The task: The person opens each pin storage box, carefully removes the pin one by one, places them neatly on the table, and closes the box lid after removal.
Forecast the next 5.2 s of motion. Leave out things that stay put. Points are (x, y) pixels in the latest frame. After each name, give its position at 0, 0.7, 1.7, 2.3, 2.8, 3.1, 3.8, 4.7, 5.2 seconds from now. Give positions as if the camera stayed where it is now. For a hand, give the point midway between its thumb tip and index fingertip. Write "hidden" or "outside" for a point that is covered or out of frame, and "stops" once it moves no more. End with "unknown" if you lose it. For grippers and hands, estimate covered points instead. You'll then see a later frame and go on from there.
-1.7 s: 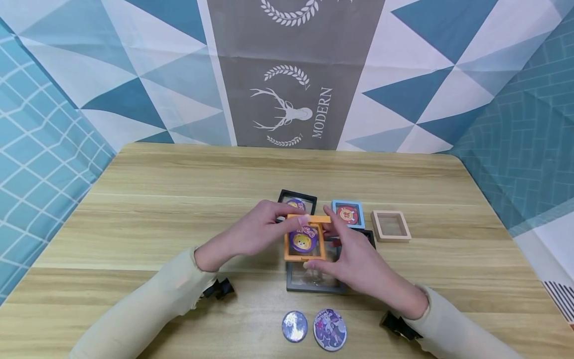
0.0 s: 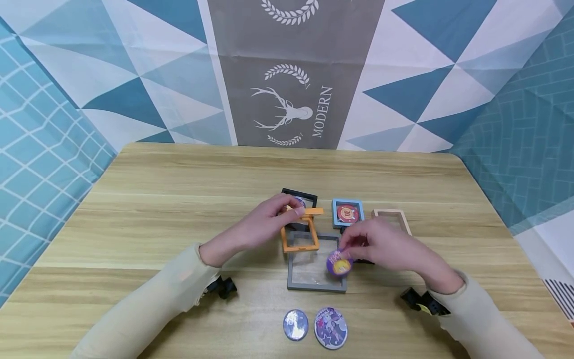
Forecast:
orange pin box: (300, 232) (304, 235) (317, 246) (318, 239) (320, 233) (323, 231) (299, 237) (276, 253) (274, 256)
purple pin with yellow bear: (339, 263) (359, 313) stops
small black pin box: (362, 260) (362, 260) (362, 260) (362, 260) (362, 260) (362, 260) (362, 260) (364, 246) (366, 244)
left hand: (299, 213) (300, 218) (310, 233) (312, 242) (314, 234) (309, 223) (284, 229) (261, 243) (263, 248)
right hand: (339, 258) (354, 307) (326, 230) (331, 230) (330, 225) (331, 224) (331, 226) (356, 249) (359, 246)

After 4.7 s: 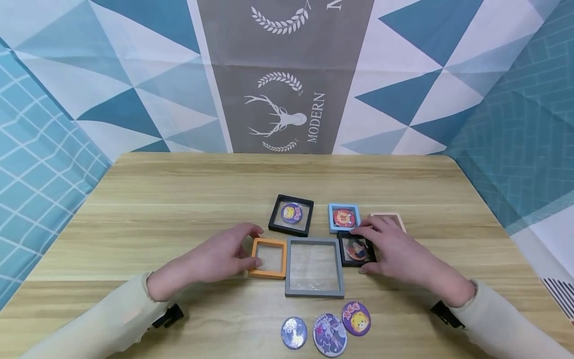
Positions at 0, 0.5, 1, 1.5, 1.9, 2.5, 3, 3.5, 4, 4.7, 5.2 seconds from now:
orange pin box: (268, 258) (266, 261) (271, 270) stops
small black pin box: (357, 248) (359, 247) (336, 243) (330, 241) (327, 243) (329, 239) (325, 232) (319, 227) (317, 226) (321, 231) (326, 235)
green and orange pin: (357, 249) (359, 248) (336, 244) (330, 244) (326, 242) (327, 243) (324, 236) (344, 226) (365, 288) (363, 307) (363, 307)
left hand: (257, 249) (259, 254) (302, 241) (315, 243) (313, 245) (314, 249) (313, 241) (308, 238) (305, 237) (308, 243) (306, 246)
right hand: (352, 253) (355, 249) (337, 246) (334, 229) (331, 233) (341, 224) (323, 238) (346, 229) (362, 283) (358, 278) (338, 230)

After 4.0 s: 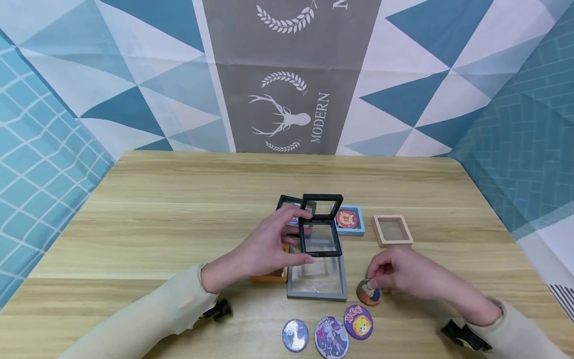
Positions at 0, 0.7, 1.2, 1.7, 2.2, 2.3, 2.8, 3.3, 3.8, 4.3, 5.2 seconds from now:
small black pin box: (321, 228) (324, 233) (330, 238) (328, 239) (327, 234) (328, 234) (328, 238) (364, 260) (362, 266) (351, 277) (351, 277)
green and orange pin: (369, 291) (365, 311) stops
right hand: (366, 286) (361, 281) (341, 232) (341, 227) (339, 226) (338, 227) (339, 233) (373, 255) (372, 263) (362, 233) (364, 243)

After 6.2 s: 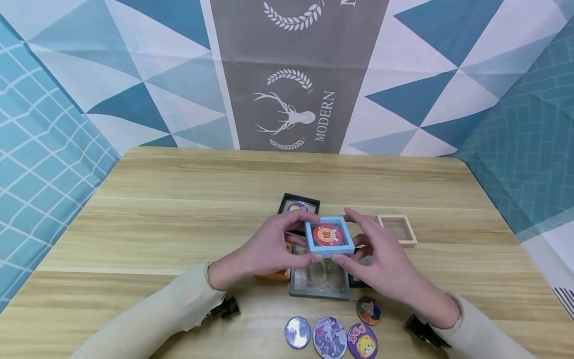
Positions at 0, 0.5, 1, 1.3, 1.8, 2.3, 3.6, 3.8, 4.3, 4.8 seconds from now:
light blue pin box: (329, 236) (330, 238) (329, 240) (330, 238) (332, 234) (332, 234) (324, 247) (323, 249) (319, 241) (316, 238)
red pin with yellow design: (328, 235) (329, 237) (328, 239) (329, 236) (331, 233) (330, 233) (326, 253) (330, 255) (356, 245) (390, 295)
left hand: (316, 242) (315, 246) (314, 247) (315, 245) (317, 241) (318, 243) (309, 228) (309, 229) (304, 222) (302, 219)
right hand: (334, 235) (333, 239) (332, 242) (332, 238) (336, 233) (335, 234) (325, 253) (333, 257) (359, 244) (389, 287)

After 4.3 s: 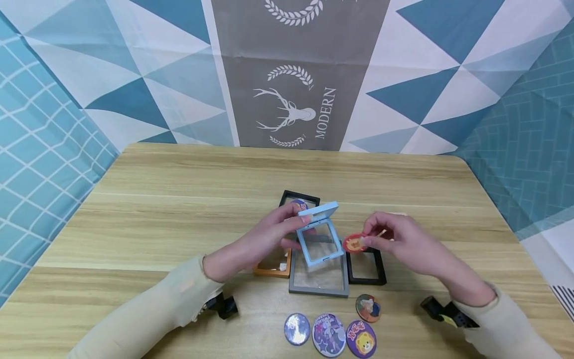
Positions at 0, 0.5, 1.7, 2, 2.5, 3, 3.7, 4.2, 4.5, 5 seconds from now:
light blue pin box: (319, 238) (317, 235) (323, 238) (324, 238) (327, 243) (339, 230) (353, 221) (357, 221) stops
red pin with yellow design: (356, 242) (390, 293) (393, 300) stops
left hand: (304, 219) (302, 217) (305, 239) (307, 247) (310, 255) (312, 240) (309, 237) (302, 228) (288, 209) (285, 220)
right hand: (359, 242) (388, 285) (350, 237) (340, 230) (336, 236) (350, 224) (362, 216) (373, 204) (377, 204) (365, 213)

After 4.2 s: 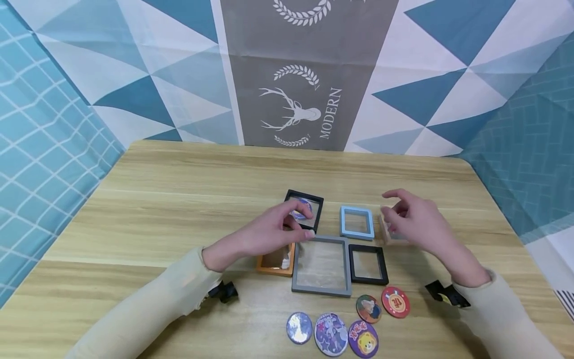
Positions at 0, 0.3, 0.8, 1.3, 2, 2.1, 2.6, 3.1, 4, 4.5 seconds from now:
larger black pin box: (302, 210) (303, 211) (303, 212) (326, 208) (346, 220) (346, 220) (341, 223) (331, 226) (339, 240) (329, 226)
purple pin with yellow bear: (302, 208) (303, 209) (303, 209) (323, 206) (341, 216) (341, 217) (344, 222) (330, 228) (341, 249) (367, 243)
left hand: (307, 227) (292, 208) (289, 219) (309, 212) (324, 226) (325, 226) (324, 216) (317, 200) (326, 214) (314, 203)
right hand: (378, 204) (381, 205) (369, 213) (355, 210) (350, 215) (350, 214) (349, 217) (345, 227) (343, 249) (369, 238)

